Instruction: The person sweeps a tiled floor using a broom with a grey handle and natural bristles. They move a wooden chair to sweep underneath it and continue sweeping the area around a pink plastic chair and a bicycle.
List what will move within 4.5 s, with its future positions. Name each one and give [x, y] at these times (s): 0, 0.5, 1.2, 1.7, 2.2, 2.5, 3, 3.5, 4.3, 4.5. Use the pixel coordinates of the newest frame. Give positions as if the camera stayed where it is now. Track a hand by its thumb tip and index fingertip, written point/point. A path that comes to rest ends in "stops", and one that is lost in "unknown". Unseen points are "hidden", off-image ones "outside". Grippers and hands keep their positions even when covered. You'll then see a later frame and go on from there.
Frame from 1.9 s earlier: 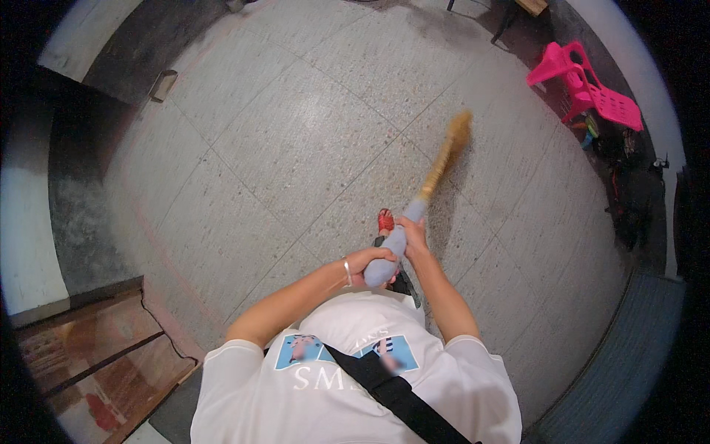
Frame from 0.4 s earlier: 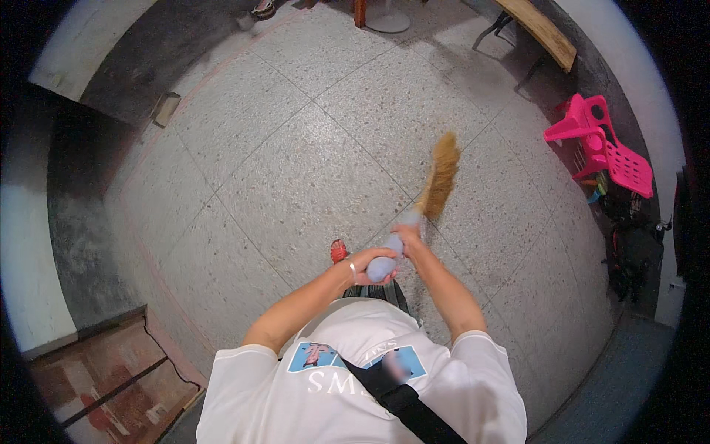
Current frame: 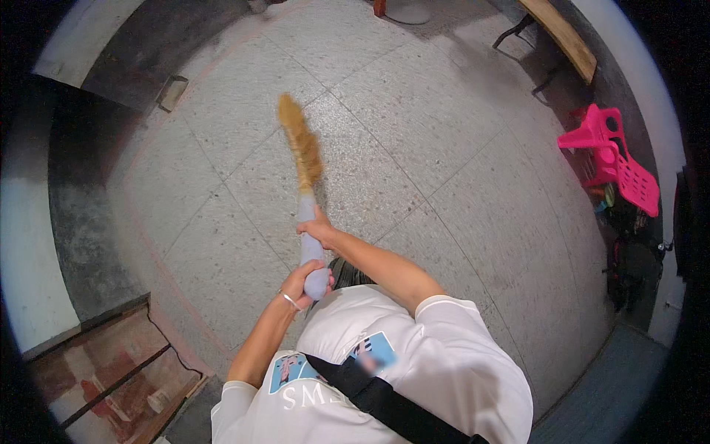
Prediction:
straw broom with grey handle: [305, 186] [439, 133] [435, 102] [396, 61] [372, 70] [287, 68] [337, 12] [324, 20] [288, 23] [299, 39]
left hand: [322, 265]/[327, 267] [416, 196]/[415, 198] [422, 131]/[424, 145] [410, 104]/[411, 114] [349, 93]/[358, 104] [311, 86]/[316, 95] [303, 48]/[312, 56] [308, 29]/[312, 36] [326, 43]/[326, 46] [342, 48]/[340, 50]
right hand: [300, 231]/[314, 211] [407, 166]/[412, 163] [403, 132]/[420, 132] [385, 99]/[396, 94] [350, 105]/[368, 101] [293, 104]/[302, 100] [343, 29]/[347, 29] [312, 38]/[323, 36] [296, 38]/[298, 39] [306, 55]/[309, 59]

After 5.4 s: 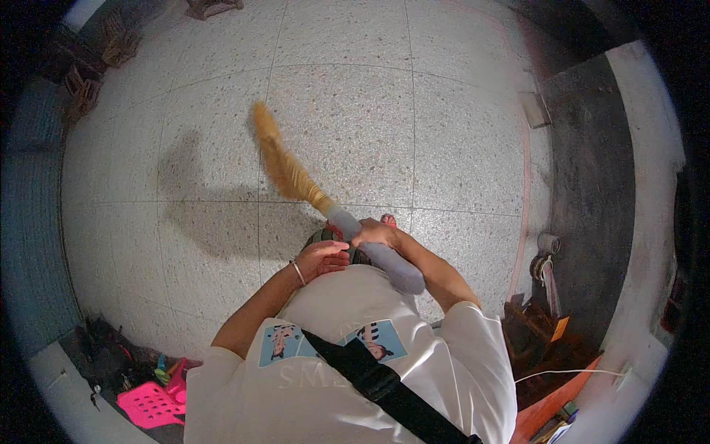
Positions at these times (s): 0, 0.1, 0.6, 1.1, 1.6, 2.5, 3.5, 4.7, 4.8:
straw broom with grey handle: [323, 203] [321, 212] [466, 192] [425, 159] [372, 146] [318, 98] [495, 101] [396, 21] [408, 18]
left hand: [339, 247]/[348, 245] [347, 251]/[354, 250] [408, 241]/[409, 240] [406, 227]/[408, 225] [370, 189]/[375, 190] [336, 149]/[343, 152] [391, 92]/[393, 98] [338, 12]/[341, 19] [338, 11]/[342, 18]
right hand: [357, 246]/[362, 241] [357, 251]/[361, 245] [482, 238]/[484, 235] [444, 205]/[444, 201] [403, 176]/[395, 172] [347, 124]/[345, 116] [485, 114]/[484, 120] [412, 37]/[412, 40] [411, 34]/[417, 38]

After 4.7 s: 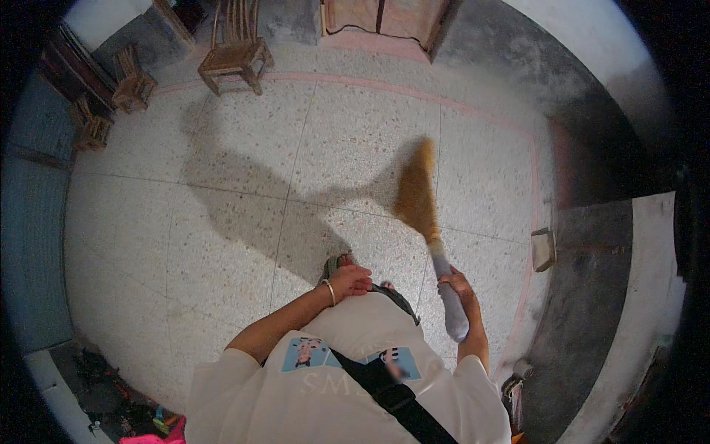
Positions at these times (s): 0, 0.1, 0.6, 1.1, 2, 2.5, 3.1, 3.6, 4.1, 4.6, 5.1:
straw broom with grey handle: [434, 240] [449, 231] [373, 165] [444, 167] [381, 71] [354, 51] [379, 35] [375, 16] [384, 14] [399, 21] [387, 13]
left hand: [369, 272]/[371, 274] [370, 268]/[373, 271] [371, 232]/[374, 236] [412, 205]/[413, 210] [387, 115]/[390, 121] [344, 94]/[346, 100] [359, 77]/[361, 81] [367, 62]/[369, 68] [376, 52]/[378, 57] [341, 47]/[343, 53] [344, 44]/[345, 49]
right hand: [442, 280]/[442, 270] [444, 269]/[449, 260] [394, 202]/[390, 193] [463, 198]/[457, 193] [395, 95]/[393, 96] [370, 63]/[367, 69] [387, 49]/[386, 52] [385, 26]/[381, 31] [388, 23]/[385, 28] [398, 28]/[393, 33] [381, 19]/[376, 24]

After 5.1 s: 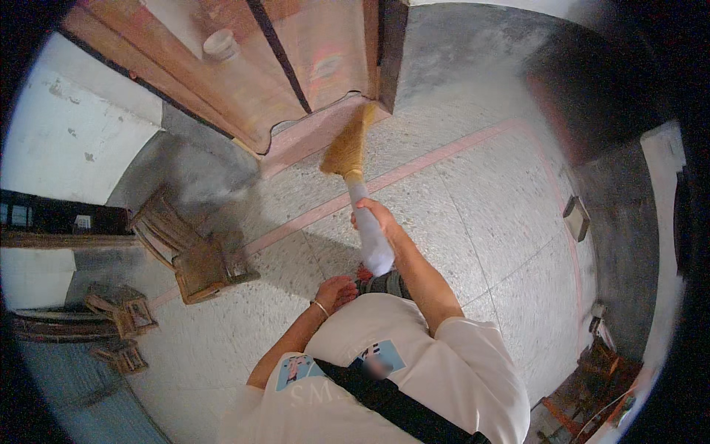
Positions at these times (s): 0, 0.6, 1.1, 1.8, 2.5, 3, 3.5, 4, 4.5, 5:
straw broom with grey handle: [354, 178] [431, 208] [392, 237] [512, 176] [527, 176] [503, 118] [546, 122] [542, 111] [557, 117] [545, 112]
left hand: [350, 282]/[351, 279] [371, 269]/[374, 269] [414, 271]/[415, 274] [451, 251]/[453, 249] [483, 191]/[482, 192] [517, 168]/[496, 155] [548, 151]/[537, 143] [550, 145]/[538, 139] [551, 142]/[547, 133] [542, 142]/[530, 131]
right hand: [358, 202]/[354, 209] [436, 250]/[436, 237] [424, 267]/[417, 251] [508, 207]/[509, 200] [528, 201]/[525, 200] [499, 143]/[498, 147] [527, 133]/[527, 141] [535, 126]/[529, 132] [541, 126]/[534, 130] [550, 147]/[538, 150]

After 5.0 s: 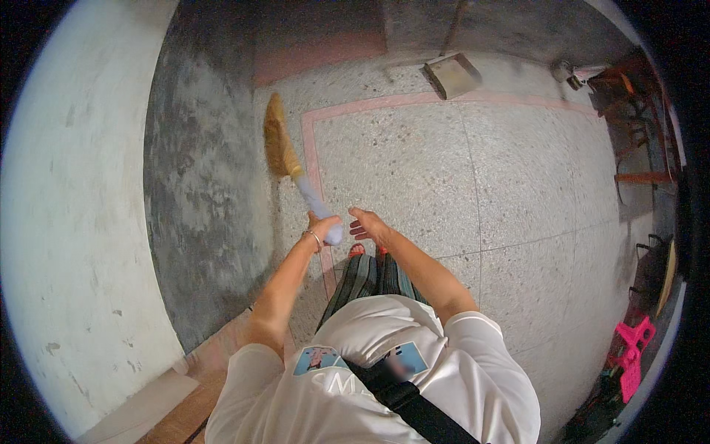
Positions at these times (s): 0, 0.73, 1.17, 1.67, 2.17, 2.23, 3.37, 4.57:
straw broom with grey handle: [296, 173] [378, 194] [337, 211] [414, 217] [392, 202] [394, 188] [413, 110] [464, 235]
left hand: [340, 220]/[321, 211] [350, 281]/[352, 247] [337, 295]/[337, 273] [361, 303]/[373, 271] [303, 226]/[324, 206] [305, 214]/[326, 190] [352, 177]/[367, 148] [378, 276]/[403, 249]
right hand: [349, 208]/[349, 212] [353, 223]/[359, 218] [331, 239]/[340, 230] [380, 240]/[384, 234] [335, 188]/[329, 191] [334, 176]/[328, 179] [371, 130]/[371, 132] [421, 216]/[417, 212]

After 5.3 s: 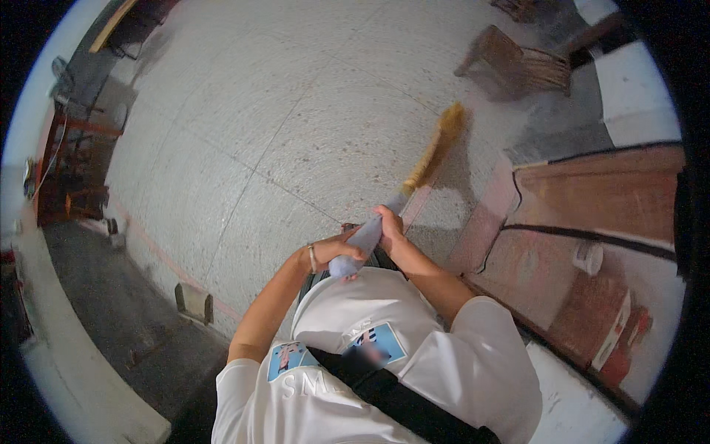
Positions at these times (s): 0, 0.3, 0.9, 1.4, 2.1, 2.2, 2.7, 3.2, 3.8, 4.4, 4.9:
straw broom with grey handle: [409, 188] [432, 230] [304, 159] [417, 203] [387, 200] [411, 197] [461, 179] [355, 172] [483, 200] [409, 135] [459, 122]
left hand: [363, 257]/[369, 234] [385, 256]/[387, 258] [217, 340]/[208, 306] outside outside outside outside outside [371, 376]/[364, 365] [434, 198]/[435, 209] [434, 115]/[435, 128]
right hand: [376, 208]/[375, 212] [394, 227]/[389, 230] [305, 193]/[303, 193] [402, 235]/[401, 235] [396, 243]/[396, 231] [414, 240]/[417, 227] [442, 183]/[440, 187] [373, 212]/[373, 200] [468, 210]/[466, 212] [412, 166]/[408, 166] [429, 130]/[426, 133]

